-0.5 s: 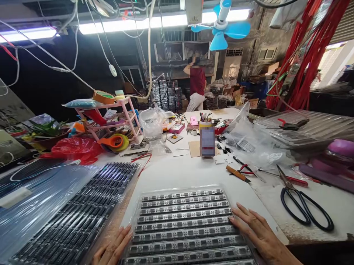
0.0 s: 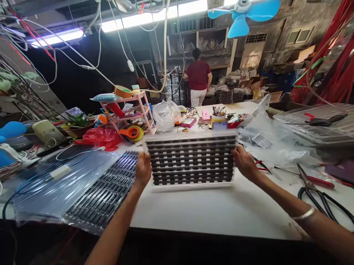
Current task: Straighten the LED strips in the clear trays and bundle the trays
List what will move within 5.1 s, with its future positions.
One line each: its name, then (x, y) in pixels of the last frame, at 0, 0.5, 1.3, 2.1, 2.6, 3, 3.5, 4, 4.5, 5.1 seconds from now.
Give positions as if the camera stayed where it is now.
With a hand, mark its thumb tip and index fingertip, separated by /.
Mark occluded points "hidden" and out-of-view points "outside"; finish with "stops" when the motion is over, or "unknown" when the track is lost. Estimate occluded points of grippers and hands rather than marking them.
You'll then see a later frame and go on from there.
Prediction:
clear tray of black LED strips: (191, 160) (198, 192) (195, 188) (196, 186) (196, 186) (197, 187) (197, 187) (196, 187) (195, 188) (197, 185)
clear plastic tray cover: (191, 158) (198, 190) (194, 189) (105, 183) (112, 180) stops
right hand: (233, 152)/(234, 156) (224, 172)/(236, 183) (229, 193)/(225, 180) (244, 186)/(239, 180) (225, 167)/(221, 163) (221, 164)/(218, 159) (218, 168)/(215, 163) (218, 168)/(216, 162) (205, 180)/(201, 168) (241, 160)/(245, 160)

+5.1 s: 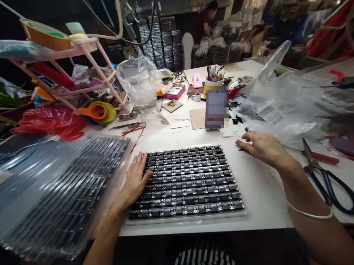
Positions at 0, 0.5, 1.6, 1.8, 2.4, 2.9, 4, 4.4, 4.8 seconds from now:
orange-brown utility knife: (247, 148) (245, 146) (232, 141) (238, 139) (246, 137) (246, 138) (239, 140) (236, 140) (235, 139)
left hand: (152, 171)/(146, 154) (152, 184)/(147, 163) (197, 221)/(196, 193) (193, 218)/(195, 192) (245, 235)/(235, 194) (263, 231)/(239, 180) (199, 215)/(193, 187) (160, 220)/(145, 190) (148, 220)/(133, 189)
right hand: (240, 142)/(243, 140) (239, 146)/(240, 145) (228, 144)/(229, 147) (232, 138)/(233, 140) (240, 128)/(239, 116) (238, 131)/(233, 121) (232, 134)/(230, 132) (231, 135)/(232, 132) (230, 136)/(231, 137)

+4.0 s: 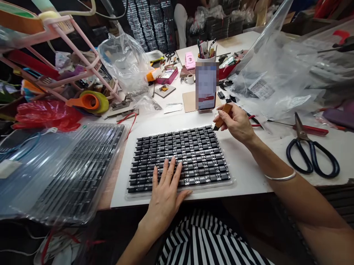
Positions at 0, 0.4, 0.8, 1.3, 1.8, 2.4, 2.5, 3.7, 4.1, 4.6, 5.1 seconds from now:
orange-brown utility knife: (223, 116) (223, 116) (224, 117) (225, 117) (225, 117) (224, 117) (220, 116) (166, 136) (233, 127) (239, 142) (239, 142)
left hand: (187, 187)/(182, 163) (154, 193)/(138, 169) (142, 193)/(128, 169) (147, 166)/(144, 152) (163, 170)/(159, 149) (140, 169)/(136, 154) (142, 171)/(139, 156) (168, 165)/(162, 151) (137, 158)/(133, 144) (144, 151)/(138, 138) (124, 165)/(122, 151)
right hand: (218, 111)/(217, 110) (218, 113)/(220, 111) (219, 115)/(221, 117) (219, 115)/(220, 116) (219, 115)/(221, 115) (217, 117)/(219, 115) (213, 114)/(215, 112) (160, 136)/(168, 130) (227, 123)/(243, 102) (231, 140)/(241, 130) (228, 145)/(244, 129)

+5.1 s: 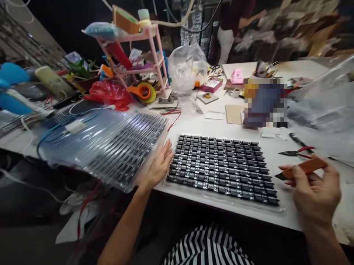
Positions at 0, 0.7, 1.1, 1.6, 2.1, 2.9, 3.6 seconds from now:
left hand: (172, 153)/(169, 140) (187, 191)/(177, 163) (194, 190)/(185, 163) (206, 193)/(205, 172) (210, 192)/(212, 174) stops
right hand: (288, 167)/(310, 155) (282, 171)/(309, 155) (281, 170)/(310, 155) (283, 170)/(306, 155) (286, 169)/(305, 154) stops

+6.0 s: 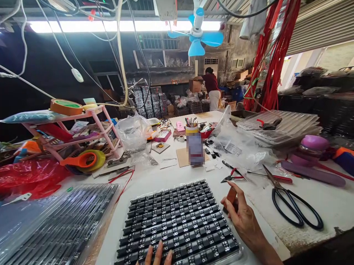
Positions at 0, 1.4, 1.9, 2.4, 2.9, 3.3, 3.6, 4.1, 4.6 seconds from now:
clear tray of black LED strips: (176, 225) (176, 225) (176, 225) (176, 225) (176, 225) (176, 225) (174, 238) (172, 233) (172, 233)
orange-brown utility knife: (231, 197) (229, 197) (229, 197) (231, 196) (241, 206) (252, 221) (250, 216) (168, 179) (144, 189)
right hand: (226, 199)/(228, 183) (223, 198)/(227, 183) (225, 199)/(227, 183) (224, 202)/(230, 182) (230, 212)/(242, 190) (236, 223)/(250, 201) (237, 222)/(245, 195) (163, 186)/(165, 164) (135, 193)/(138, 180)

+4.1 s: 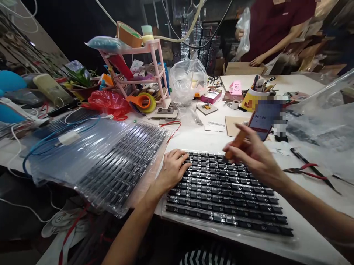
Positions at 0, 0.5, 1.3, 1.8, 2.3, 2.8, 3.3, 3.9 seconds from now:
clear tray of black LED strips: (221, 188) (221, 188) (221, 188) (221, 188) (221, 188) (221, 188) (219, 187) (218, 181)
orange-brown utility knife: (236, 143) (193, 141) (193, 141) (196, 139) (195, 142) (229, 142) (282, 156) (279, 154)
left hand: (190, 162)/(191, 156) (193, 169)/(190, 158) (193, 169)/(191, 159) (193, 170)/(191, 159) (192, 168)/(190, 158) (188, 163)/(188, 153) (179, 152)/(176, 146) (178, 153)/(174, 148)
right hand: (231, 148)/(233, 125) (186, 142)/(188, 132) (187, 142)/(189, 133) (190, 140)/(191, 128) (193, 143)/(193, 134) (225, 142)/(225, 125) (278, 149)/(281, 148) (276, 149)/(274, 152)

